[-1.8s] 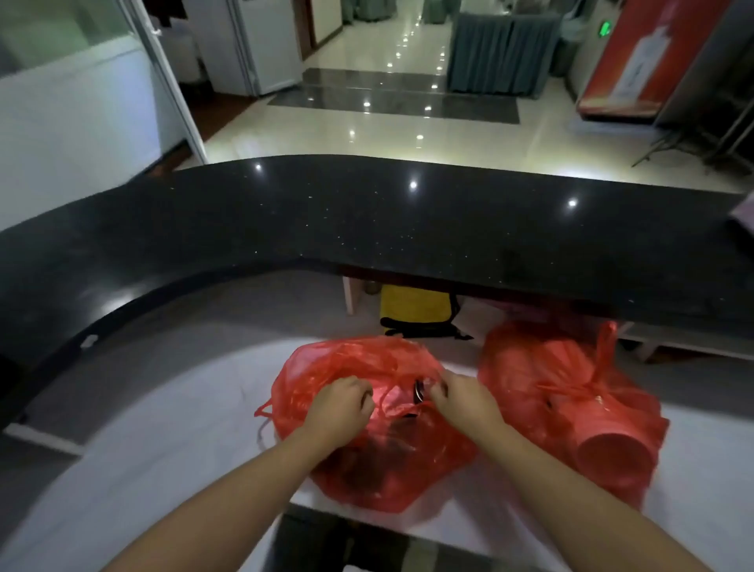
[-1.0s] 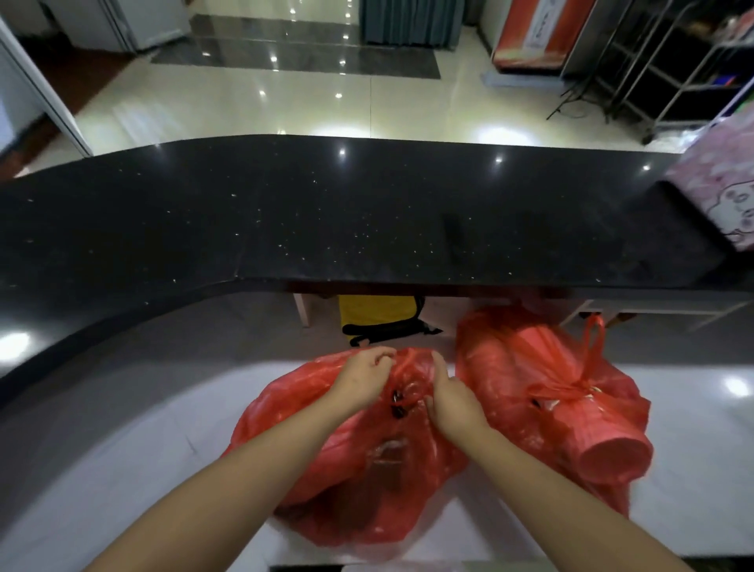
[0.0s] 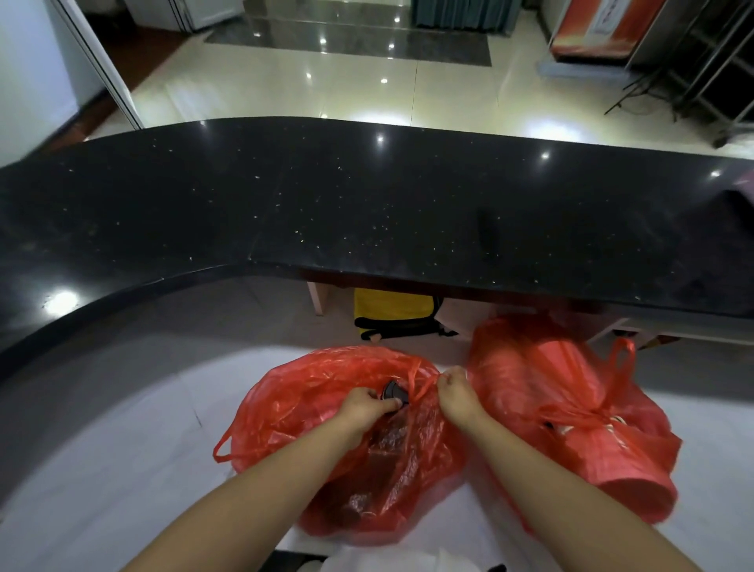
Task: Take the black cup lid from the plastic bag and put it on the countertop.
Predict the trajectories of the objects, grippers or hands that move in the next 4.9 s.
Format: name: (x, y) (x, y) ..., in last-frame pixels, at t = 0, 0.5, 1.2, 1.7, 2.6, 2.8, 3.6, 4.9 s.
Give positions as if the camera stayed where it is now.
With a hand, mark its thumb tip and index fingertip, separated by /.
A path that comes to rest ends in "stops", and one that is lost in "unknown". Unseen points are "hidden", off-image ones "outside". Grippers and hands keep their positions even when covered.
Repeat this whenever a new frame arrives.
black cup lid: (395, 393) (383, 384) (298, 382) outside outside outside stops
left hand: (401, 405)/(388, 403) (387, 396)/(374, 382) (286, 386)/(291, 377) outside outside outside outside (371, 544)/(374, 500)
right hand: (443, 376)/(445, 381) (441, 367)/(442, 372) (310, 368)/(321, 349) outside/(168, 551) outside outside outside (401, 478)/(394, 449)

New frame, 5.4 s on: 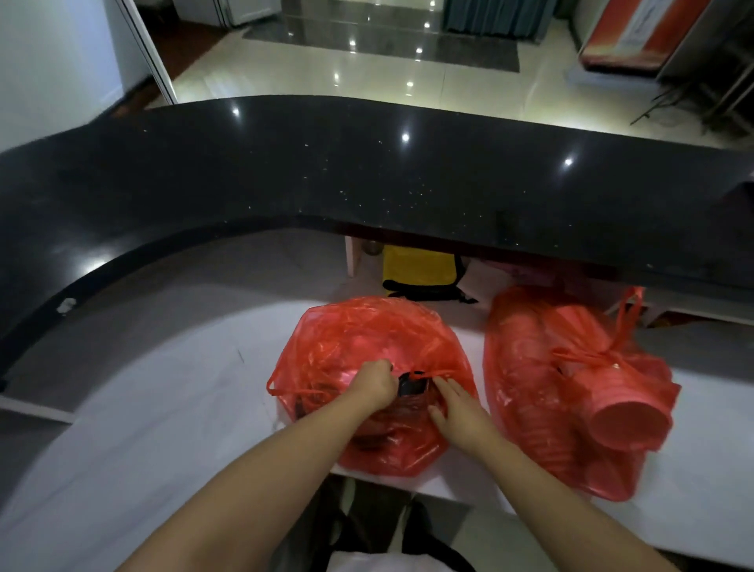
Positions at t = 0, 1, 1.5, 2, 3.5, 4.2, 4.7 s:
black cup lid: (411, 383) (364, 354) (203, 504) outside outside stops
left hand: (392, 376)/(388, 374) (347, 352)/(351, 346) (198, 544)/(175, 501) outside (369, 433)/(355, 404) (366, 471)/(369, 445) (362, 468)/(367, 441)
right hand: (431, 407)/(434, 374) (386, 345)/(391, 320) (229, 461)/(247, 479) outside (391, 377)/(400, 393) (379, 423)/(379, 412) (376, 426)/(392, 417)

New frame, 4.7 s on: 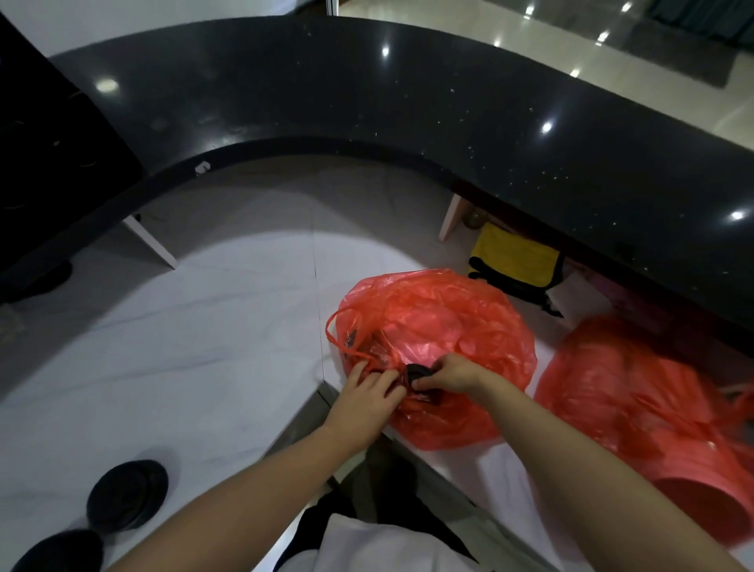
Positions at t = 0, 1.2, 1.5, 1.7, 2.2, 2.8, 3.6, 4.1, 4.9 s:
red plastic bag of lids: (434, 354) (414, 316) (414, 316) (414, 316) (414, 316) (414, 316) (430, 359) stops
black cup lid: (421, 381) (248, 333) (196, 415) (193, 431) (192, 428) (190, 420) stops
black cup lid: hidden hidden hidden hidden hidden hidden hidden (382, 343) (408, 306)
left hand: (383, 413)/(397, 392) (198, 417)/(194, 401) (133, 510)/(126, 497) (145, 524)/(125, 505) (147, 505)/(132, 463) (223, 397)/(215, 426) (372, 320)/(360, 336) (356, 339)/(363, 331) (359, 300)/(356, 300)
right hand: (410, 384)/(427, 384) (242, 333)/(262, 333) (179, 417)/(206, 407) (174, 429)/(202, 391) (195, 455)/(153, 430) (282, 350)/(284, 355) (411, 354)/(385, 350) (381, 342)/(388, 342) (414, 302)/(423, 311)

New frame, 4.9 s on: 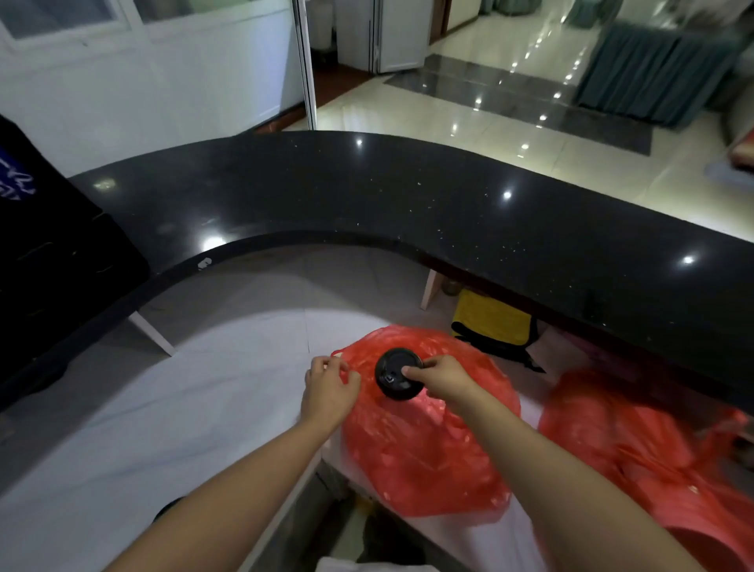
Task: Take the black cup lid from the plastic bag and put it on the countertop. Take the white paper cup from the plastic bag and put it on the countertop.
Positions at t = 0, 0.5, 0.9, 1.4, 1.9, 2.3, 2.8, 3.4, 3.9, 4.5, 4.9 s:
red plastic bag of lids: (426, 425) (424, 409) stops
red plastic bag of cups: (646, 466) (646, 466) (646, 466) (646, 466) (646, 466) (646, 466) outside outside outside outside outside
black cup lid: (399, 374) (297, 364) (250, 460) (229, 454) stops
stack of white paper cups: hidden hidden hidden hidden hidden (693, 545) (692, 543) (689, 542) (701, 546) (703, 549) outside
left hand: (352, 373)/(350, 373) (226, 401)/(213, 425) (141, 509)/(128, 535) (279, 421)/(277, 434) (526, 441)/(545, 427) (691, 469)/(694, 466) (679, 472)/(667, 468) (674, 467)/(670, 469) (665, 434)/(675, 436) (691, 473)/(694, 476) (713, 475)/(717, 475)
right hand: (404, 371)/(414, 378) (293, 367)/(304, 374) (240, 459)/(259, 460) (339, 411)/(336, 408) (597, 407)/(625, 436) (752, 469)/outside (682, 479)/(684, 484) (683, 483)/(690, 486) (694, 474)/(704, 476) (718, 497)/(729, 517) outside

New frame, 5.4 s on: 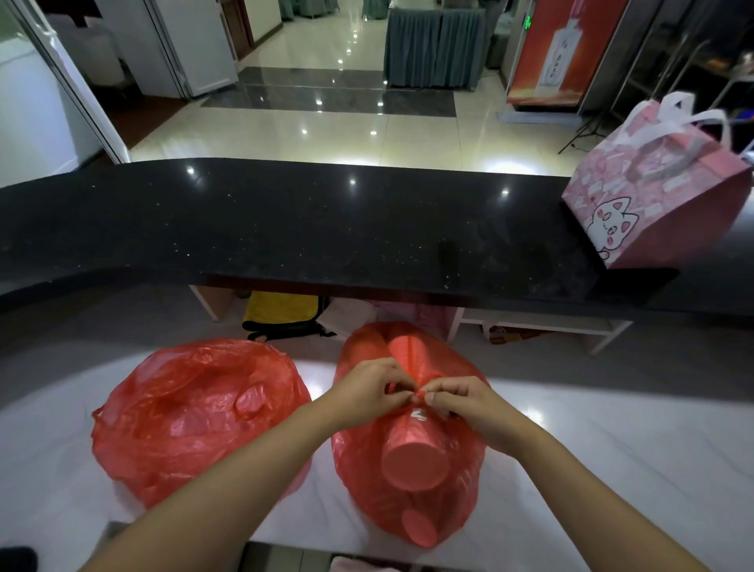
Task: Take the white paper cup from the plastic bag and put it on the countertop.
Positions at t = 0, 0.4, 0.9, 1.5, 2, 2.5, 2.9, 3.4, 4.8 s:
red plastic bag of cups: (410, 434) (411, 437) (410, 435) (415, 440) (416, 439) (405, 439) (403, 440) (384, 440) (371, 439)
stack of white paper cups: (416, 448) (420, 450) (404, 446) (402, 453) (401, 451) (388, 444) (375, 422) (361, 397) (327, 402)
left hand: (413, 394)/(419, 388) (407, 381)/(402, 383) (362, 373)/(355, 381) (379, 415)/(378, 391) (366, 414)/(372, 400) (355, 394)/(354, 370) (416, 476)/(402, 396) (297, 432)/(357, 400) (239, 474)/(273, 425)
right hand: (424, 396)/(416, 404) (438, 388)/(437, 408) (465, 354)/(453, 365) (410, 394)/(408, 395) (434, 376)/(430, 380) (483, 367)/(470, 346) (441, 402)/(401, 370) (454, 406)/(454, 413) (350, 430)/(351, 378)

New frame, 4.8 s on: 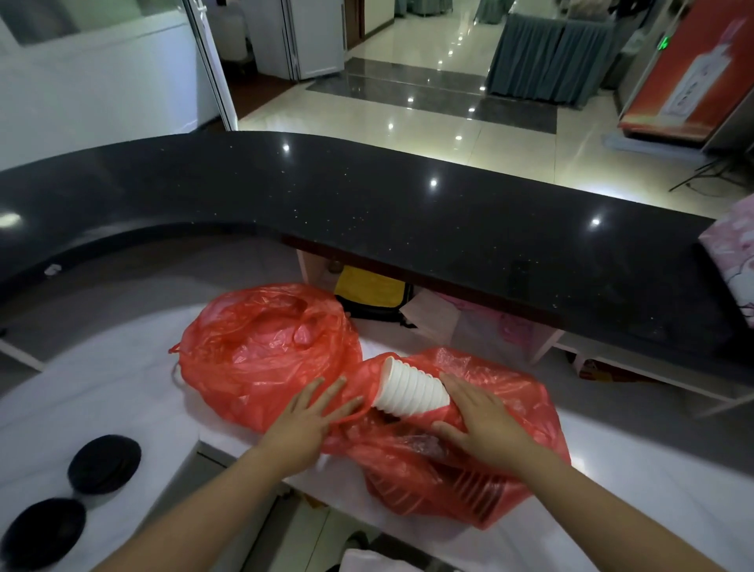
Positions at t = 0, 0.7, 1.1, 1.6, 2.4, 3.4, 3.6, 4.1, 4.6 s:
red plastic bag of cups: (454, 436) (453, 435) (451, 438) (459, 441) (446, 437) (404, 426) (404, 426) (404, 426) hidden
stack of white paper cups: (415, 389) (401, 387) (410, 368) (428, 381) (363, 346) (216, 369) (170, 375) outside outside
left hand: (319, 433)/(358, 397) (361, 407)/(371, 393) (392, 390)/(385, 347) (415, 384)/(408, 338) (300, 338)/(296, 301) (97, 467)/(95, 433) (84, 512)/(69, 475) outside outside
right hand: (434, 422)/(440, 372) (388, 421)/(391, 354) (399, 397)/(407, 337) (450, 416)/(451, 354) (435, 400)/(435, 337) (297, 294)/(303, 293) (190, 334)/(202, 326) outside outside

